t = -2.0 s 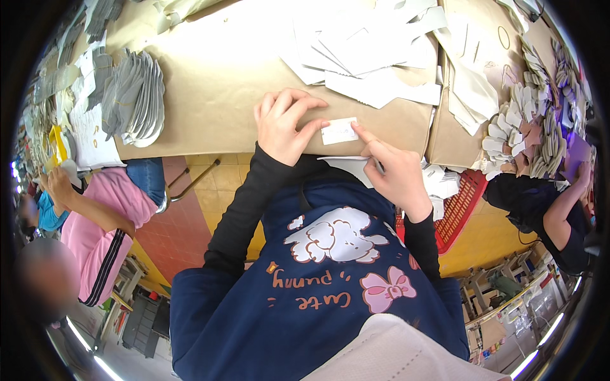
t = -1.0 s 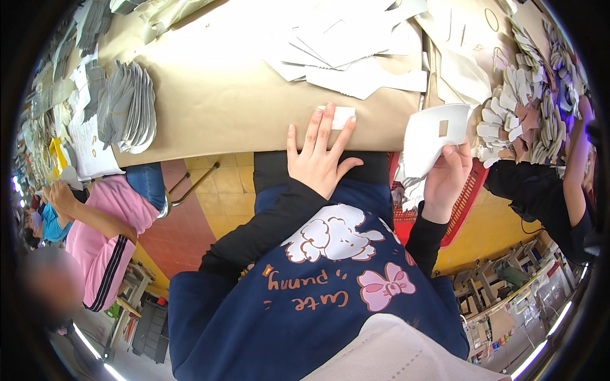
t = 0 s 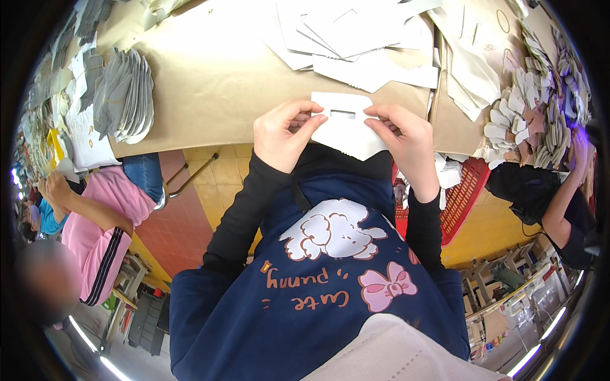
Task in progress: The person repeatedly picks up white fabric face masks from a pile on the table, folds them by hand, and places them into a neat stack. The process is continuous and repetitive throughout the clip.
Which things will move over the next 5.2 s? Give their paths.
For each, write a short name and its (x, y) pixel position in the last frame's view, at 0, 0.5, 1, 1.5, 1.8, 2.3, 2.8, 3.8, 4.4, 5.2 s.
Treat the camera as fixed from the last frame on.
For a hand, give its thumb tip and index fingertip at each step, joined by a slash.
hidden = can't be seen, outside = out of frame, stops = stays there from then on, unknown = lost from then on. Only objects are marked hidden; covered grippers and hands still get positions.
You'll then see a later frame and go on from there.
white fabric piece with slot: (347, 130) (345, 129) (345, 130) (346, 129) (346, 128) (346, 128) (346, 128) (343, 125) (341, 124) (334, 123)
left hand: (320, 117)/(315, 110) (322, 115)/(316, 109) (322, 114)/(316, 109) (324, 114)/(317, 109) (324, 115)/(317, 110) (324, 114)/(317, 110) (323, 114)/(317, 110) (318, 116)/(322, 103) (315, 102)/(308, 102) (317, 108)/(297, 94)
right hand: (369, 122)/(370, 111) (370, 121)/(370, 112) (370, 120)/(370, 113) (370, 119)/(370, 112) (370, 118)/(370, 112) (369, 118)/(369, 113) (370, 118)/(369, 112) (357, 121)/(352, 105) (356, 121)/(350, 105) (356, 124)/(334, 104)

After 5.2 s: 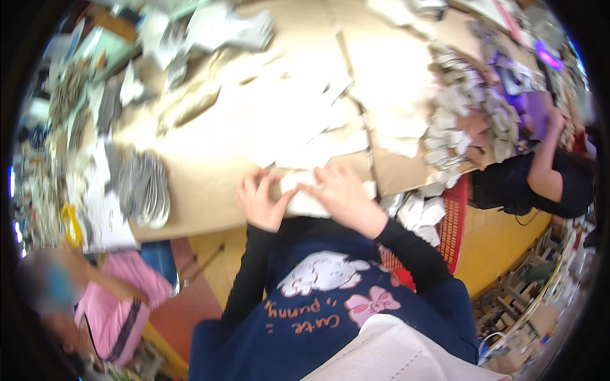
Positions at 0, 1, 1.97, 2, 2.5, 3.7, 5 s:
white fabric piece with slot: (307, 198) (315, 196) (196, 180) stops
white fabric piece with slot: hidden hidden (308, 118) (308, 118) (296, 117) (298, 166) (301, 192)
small white printed label: hidden hidden (293, 122) (293, 122) (283, 121) hidden (283, 187)
left hand: (292, 190)/(275, 182) (292, 182)/(292, 175) (269, 154)/(251, 139) (289, 147)/(269, 130) (295, 157)/(296, 148) (290, 199)/(289, 188) (267, 181)/(276, 181)
right hand: (323, 195)/(302, 183) (321, 194)/(322, 183) (355, 182)/(349, 164) (351, 186)/(345, 169) (362, 181)/(358, 166) (303, 198)/(301, 195) (316, 204)/(312, 205)

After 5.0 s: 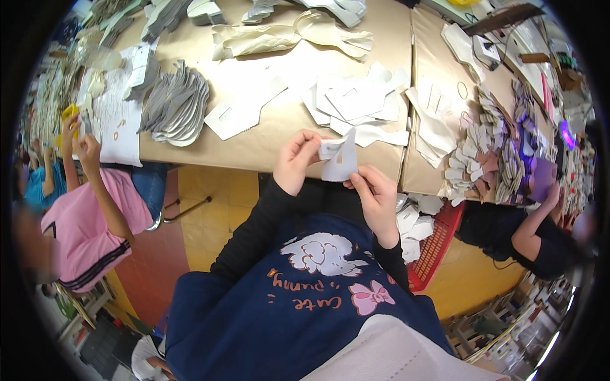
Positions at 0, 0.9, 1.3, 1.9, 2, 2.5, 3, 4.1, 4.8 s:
white fabric piece with slot: (340, 160) (356, 113) (422, 152) (377, 144) stops
small white printed label: (328, 150) (314, 124) (320, 129) (306, 125) (314, 120) (340, 138) (357, 155) (343, 168) (334, 165)
small strip of pale tape: hidden (313, 116) hidden hidden hidden (339, 130) (349, 153) (336, 153) (328, 153)
pile of white fabric pieces: (357, 103) (357, 103) (357, 103) (364, 79) stops
left hand: (316, 138)/(323, 142) (288, 116)/(296, 115) (307, 122)/(312, 122) (291, 122)/(297, 121) (298, 122)/(303, 120) (332, 138)/(337, 136) (335, 145)/(337, 148) (334, 168)/(335, 154) (325, 162)/(325, 160)
right hand: (353, 174)/(348, 174) (378, 98)/(366, 97) (413, 158)/(418, 164) (341, 110)/(352, 84) (344, 101)/(355, 79) (345, 142)/(346, 132) (374, 156)/(370, 155) (345, 169)/(339, 161) (343, 165)/(342, 160)

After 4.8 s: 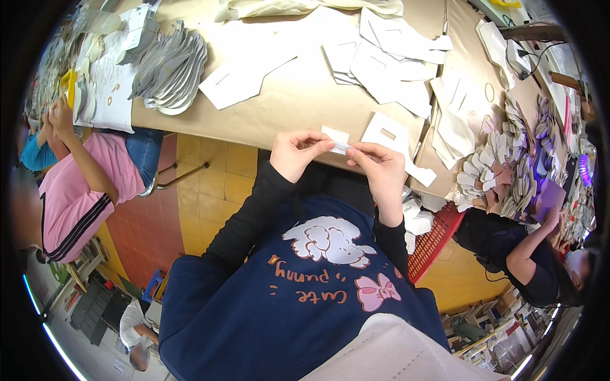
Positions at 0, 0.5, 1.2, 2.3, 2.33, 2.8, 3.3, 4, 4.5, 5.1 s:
small white printed label: (339, 149) (370, 147) (330, 143) (331, 141) stops
left hand: (330, 145)/(330, 141) (320, 156)/(331, 143) (316, 143)/(313, 141) (319, 136)/(315, 139) (319, 137)/(314, 139) (320, 135)/(315, 138) (320, 135)/(315, 133) (311, 154)/(326, 138) (309, 160)/(327, 144) (309, 149)/(313, 132)
right hand: (350, 151)/(349, 144) (376, 150)/(376, 144) (338, 142)/(338, 142) (342, 144)/(344, 142) (342, 144)/(344, 142) (342, 143)/(344, 141) (341, 142)/(343, 141) (340, 162)/(340, 139) (348, 163)/(346, 151) (395, 151)/(406, 140)

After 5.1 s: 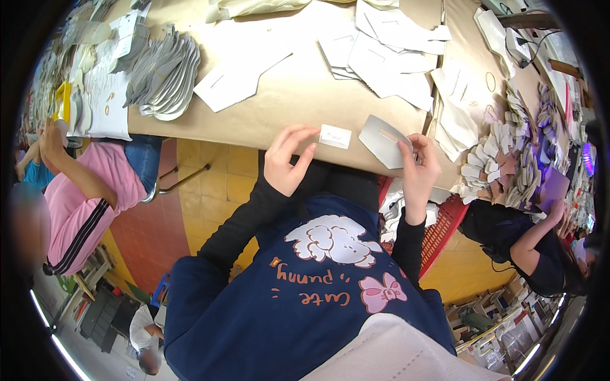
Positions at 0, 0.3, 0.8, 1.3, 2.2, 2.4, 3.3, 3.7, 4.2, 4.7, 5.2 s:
white fabric piece with slot: (385, 143) (347, 152) (337, 148) stops
left hand: (309, 147)/(313, 130) (320, 144)/(321, 132) (314, 138)/(311, 132) (315, 138)/(314, 133) (314, 138)/(314, 134) (314, 138)/(314, 134) (315, 138)/(316, 133) (315, 140)/(317, 132) (324, 140)/(320, 127) (320, 145)/(324, 125) (319, 132)/(320, 111)
right hand: (397, 145)/(408, 133) (363, 147)/(369, 136) (357, 151)/(359, 141) (358, 150)/(359, 141) (359, 150)/(359, 142) (358, 150)/(359, 142) (357, 150)/(356, 141) (357, 149)/(352, 134) (355, 155)/(341, 139) (351, 159)/(336, 133) (351, 154)/(343, 131)

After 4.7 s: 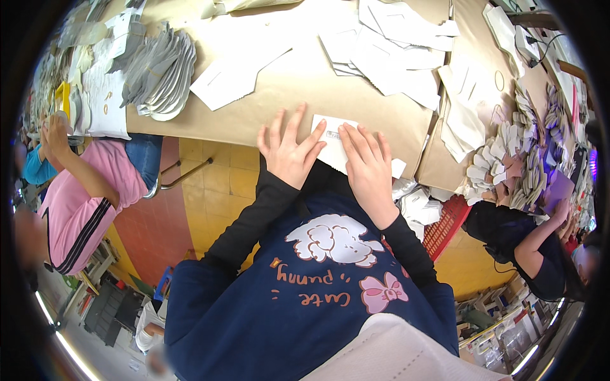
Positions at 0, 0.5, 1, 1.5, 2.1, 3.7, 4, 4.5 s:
white fabric piece with slot: (333, 146) (334, 145) (342, 156) (285, 105) (213, 81) stops
small white printed label: (333, 134) (334, 131) hidden hidden (199, 81) stops
white fabric piece with slot: (382, 65) (382, 65) (382, 65) (382, 65) (380, 70) (359, 161) (353, 137) (352, 138)
left hand: (322, 142)/(325, 122) (320, 130)/(321, 107) (320, 148)/(324, 139) (248, 106)/(245, 102) (300, 114)/(307, 100) (334, 150)/(338, 135) (324, 136)/(323, 117) (329, 138)/(337, 130)
right hand: (353, 157)/(338, 131) (353, 152)/(345, 129) (355, 155)/(364, 127) (411, 122)/(419, 111) (380, 107)/(376, 89) (385, 163)/(390, 141) (377, 144)/(382, 127) (371, 146)/(367, 133)

